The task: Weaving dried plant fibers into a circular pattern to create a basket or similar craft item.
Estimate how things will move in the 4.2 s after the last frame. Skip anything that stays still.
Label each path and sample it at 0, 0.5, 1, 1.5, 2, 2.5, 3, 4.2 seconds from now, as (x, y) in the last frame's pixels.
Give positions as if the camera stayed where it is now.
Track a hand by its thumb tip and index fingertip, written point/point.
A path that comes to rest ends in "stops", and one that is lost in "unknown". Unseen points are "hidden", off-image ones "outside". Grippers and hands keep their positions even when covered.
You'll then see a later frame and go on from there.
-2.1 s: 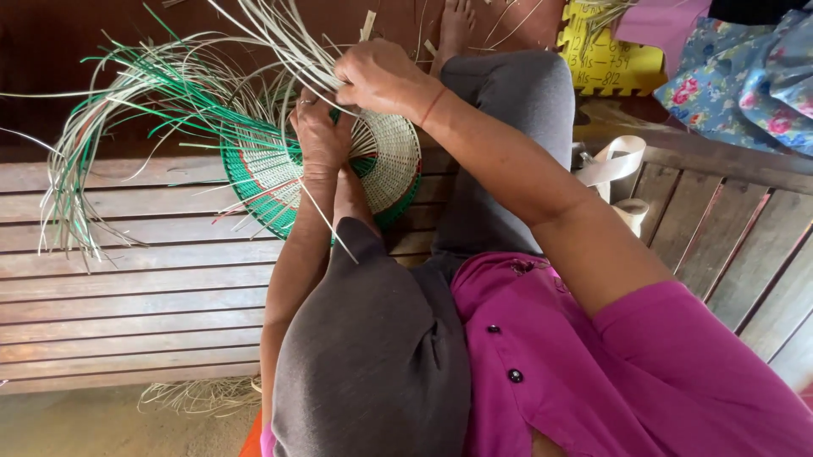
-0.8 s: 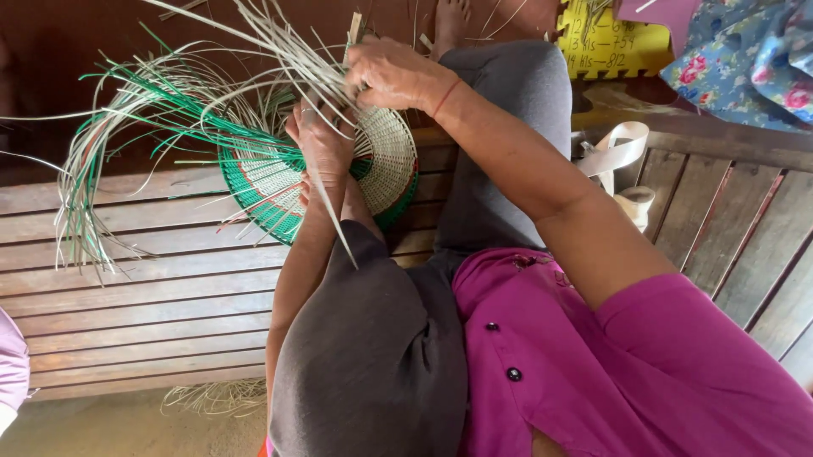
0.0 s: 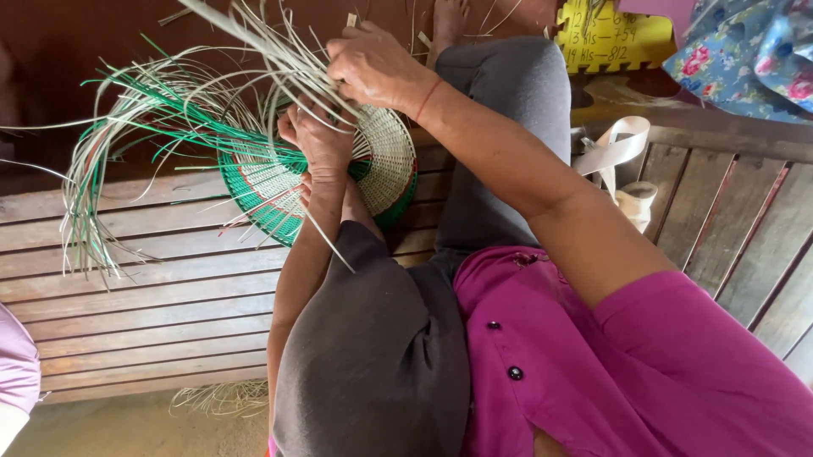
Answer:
right hand: (341, 84)/(341, 84) (362, 101)/(354, 98) (349, 97)/(350, 97) (343, 86)/(344, 86) (350, 97)/(346, 95) (350, 93)/(347, 92) (338, 89)/(341, 85) (366, 105)/(362, 105)

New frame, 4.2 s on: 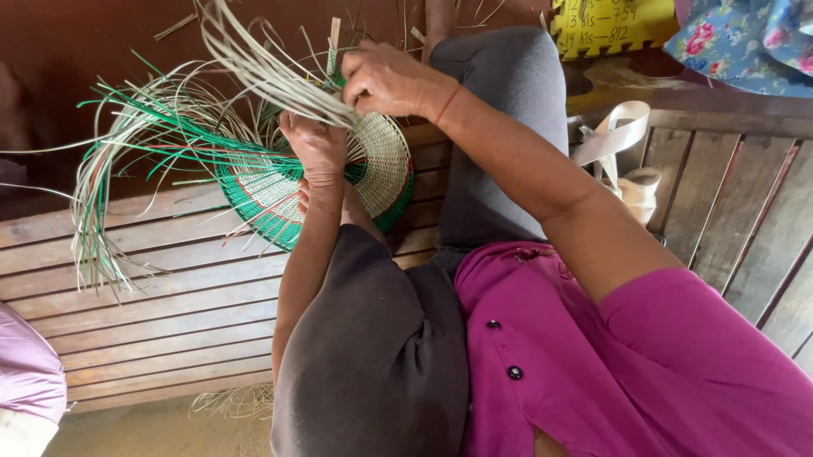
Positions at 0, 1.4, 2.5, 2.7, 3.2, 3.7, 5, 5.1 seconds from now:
bunch of pale dried fiber strands: (282, 80) (276, 82) (267, 82) (250, 83) (383, 144) (391, 148) stops
left hand: (342, 111)/(330, 112) (349, 103)/(326, 105) (307, 87)/(299, 68) (275, 65)/(273, 55) (157, 57)/(85, 43) (341, 89)/(325, 76) (344, 76)/(311, 48) (316, 72)/(287, 46)
right hand: (359, 107)/(355, 108) (335, 72)/(336, 72) (303, 86)/(311, 86) (317, 127)/(327, 147) (422, 246)/(418, 251) (360, 90)/(356, 91) (347, 85)/(338, 72) (340, 79)/(342, 69)

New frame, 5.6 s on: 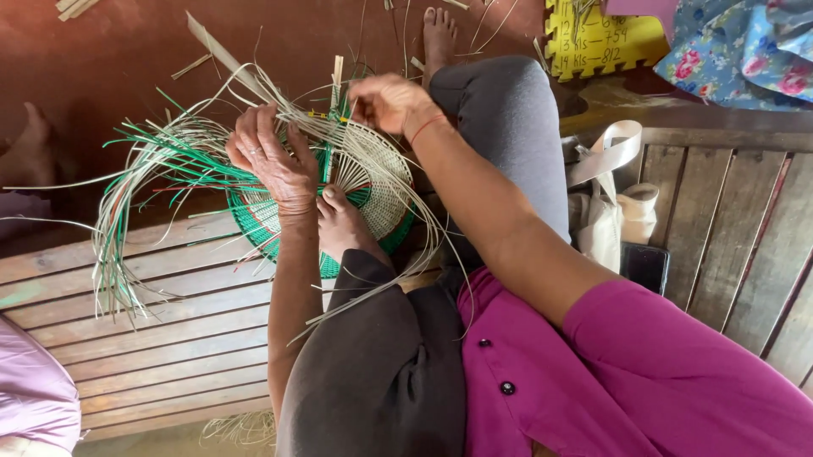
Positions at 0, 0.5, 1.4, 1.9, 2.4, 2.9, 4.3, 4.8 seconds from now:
left hand: (294, 125)/(275, 103) (329, 126)/(331, 115) (341, 136)/(338, 126) (337, 126)/(334, 122) (317, 126)/(324, 119) (332, 124)/(331, 117) (339, 135)/(342, 135) (325, 132)/(334, 118)
right hand: (356, 91)/(352, 85) (410, 55)/(419, 66) (333, 125)/(336, 130) (354, 128)/(351, 121) (347, 116)/(346, 118) (349, 103)/(349, 107) (345, 112)/(341, 120) (374, 24)/(383, 31)

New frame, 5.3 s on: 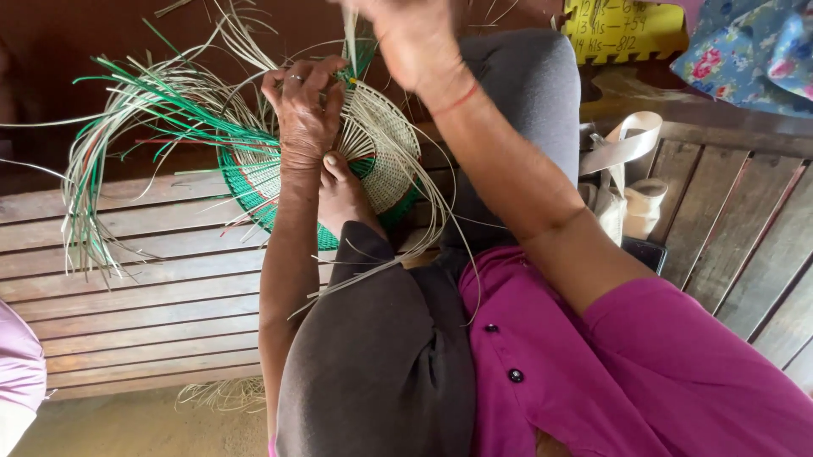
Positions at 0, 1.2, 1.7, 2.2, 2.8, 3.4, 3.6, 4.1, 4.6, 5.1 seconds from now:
bunch of pale dried fiber strands: (394, 150) (394, 150) (394, 150) (394, 150) (394, 150) (394, 150) (394, 150) (394, 150) (394, 150) (307, 118)
left hand: (340, 85)/(346, 61) (345, 93)/(342, 90) (345, 92)/(336, 79) (343, 88)/(342, 85) (354, 114)/(348, 107) (289, 171)/(289, 171) (233, 215)/(238, 222) (309, 220)/(314, 222) (335, 115)/(325, 106) (343, 120)/(331, 104)
right hand: (354, 2)/outside (352, 71)/(349, 69) (355, 69)/(349, 56) (341, 59)/(337, 15) (357, 76)/(352, 79) (350, 79)/(358, 83) (351, 76)/(357, 82) (358, 83)/(362, 87) (400, 133)/(371, 60) (303, 84)/(313, 88)

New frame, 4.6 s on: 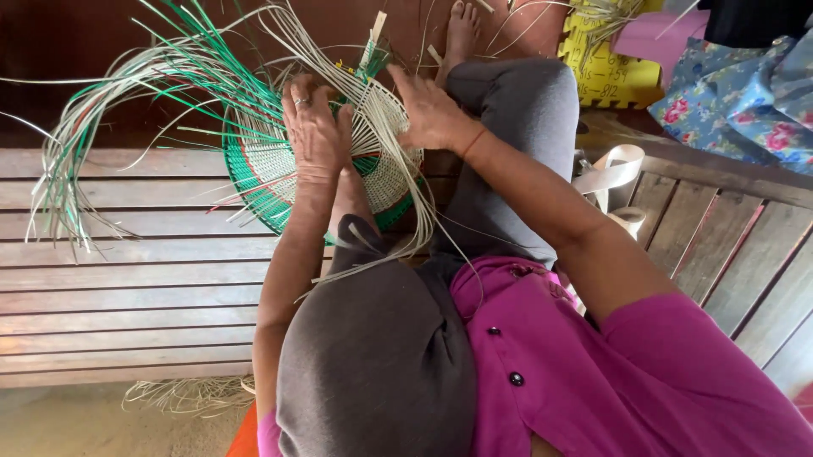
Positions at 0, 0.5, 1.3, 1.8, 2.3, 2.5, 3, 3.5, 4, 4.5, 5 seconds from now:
bunch of pale dried fiber strands: (391, 140) (330, 102) (307, 73) (303, 57) (310, 55) (309, 58) (312, 53) (318, 61) (310, 56) (310, 60) (306, 62)
left hand: (346, 111)/(338, 102) (354, 116)/(345, 100) (349, 107)/(331, 100) (351, 108)/(344, 102) (359, 108)/(345, 108) (353, 106)/(343, 99) (355, 101)/(342, 98) (360, 101)/(348, 93) (348, 101)/(345, 105) (354, 99)/(336, 110) (348, 103)/(343, 98)
right hand: (404, 139)/(387, 67) (327, 73)/(335, 78) (368, 110)/(365, 108) (359, 92)/(352, 89) (354, 85)/(358, 82) (361, 96)/(359, 92) (362, 85)/(361, 78) (371, 92)/(367, 86) (370, 100)/(365, 88) (365, 86)/(363, 84) (371, 98)/(359, 87)

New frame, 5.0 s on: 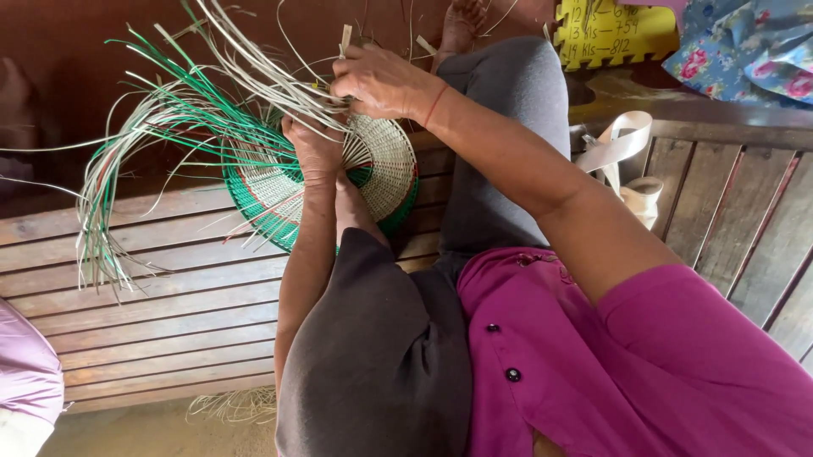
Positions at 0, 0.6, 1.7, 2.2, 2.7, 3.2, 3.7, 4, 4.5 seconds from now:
bunch of pale dried fiber strands: (285, 84) (292, 84) (279, 88) (276, 81) (254, 114) (344, 114) (363, 124) (345, 110) (367, 125)
left hand: (337, 113)/(331, 109) (341, 111)/(323, 114) (336, 112)/(326, 127) (346, 104)/(329, 106) (261, 71)/(268, 75) (170, 93)/(149, 90) (331, 87)/(327, 81) (224, 71)/(225, 60) (330, 117)/(330, 122)
right hand: (356, 105)/(343, 97) (344, 94)/(348, 90) (334, 88)/(340, 90) (317, 89)/(309, 93) (330, 162)/(341, 182) (342, 109)/(339, 99) (340, 95)/(341, 90) (363, 149)/(344, 120) (380, 116)/(375, 107)

